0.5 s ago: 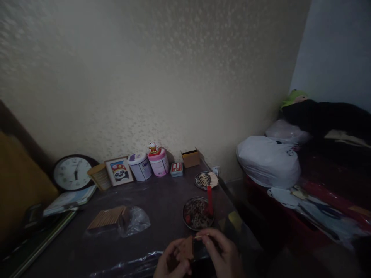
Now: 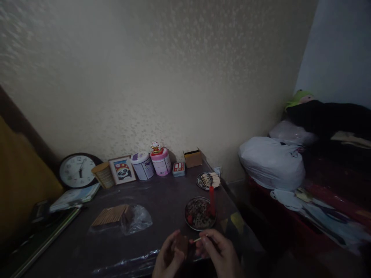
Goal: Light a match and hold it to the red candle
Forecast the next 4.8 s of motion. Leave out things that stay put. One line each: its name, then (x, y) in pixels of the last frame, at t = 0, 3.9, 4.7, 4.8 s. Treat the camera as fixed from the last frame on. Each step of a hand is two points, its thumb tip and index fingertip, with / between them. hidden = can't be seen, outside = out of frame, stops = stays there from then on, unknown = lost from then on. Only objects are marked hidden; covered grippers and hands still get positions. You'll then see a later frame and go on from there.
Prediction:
right hand: (202, 235)/(197, 239) (202, 242)/(200, 246) stops

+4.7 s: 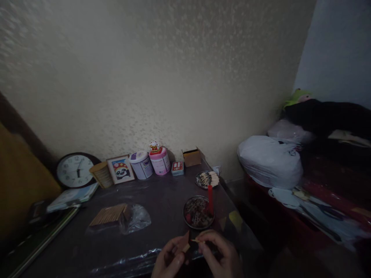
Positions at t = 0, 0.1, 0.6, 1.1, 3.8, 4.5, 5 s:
small brown matchbox: (184, 242) (184, 242) (183, 240) (184, 243) (150, 228) stops
wooden matchstick: (195, 241) (195, 241) (196, 240) (201, 233) (205, 223) stops
left hand: (181, 252)/(187, 239) (181, 251)/(186, 239) (179, 250)/(184, 237) (177, 250)/(186, 237) (148, 231)/(150, 229) (147, 232)/(150, 233) (147, 230)/(151, 227)
right hand: (201, 242)/(198, 245) (201, 242)/(198, 246) (202, 237)/(198, 239) (205, 230)/(201, 234) (211, 219)/(211, 227) stops

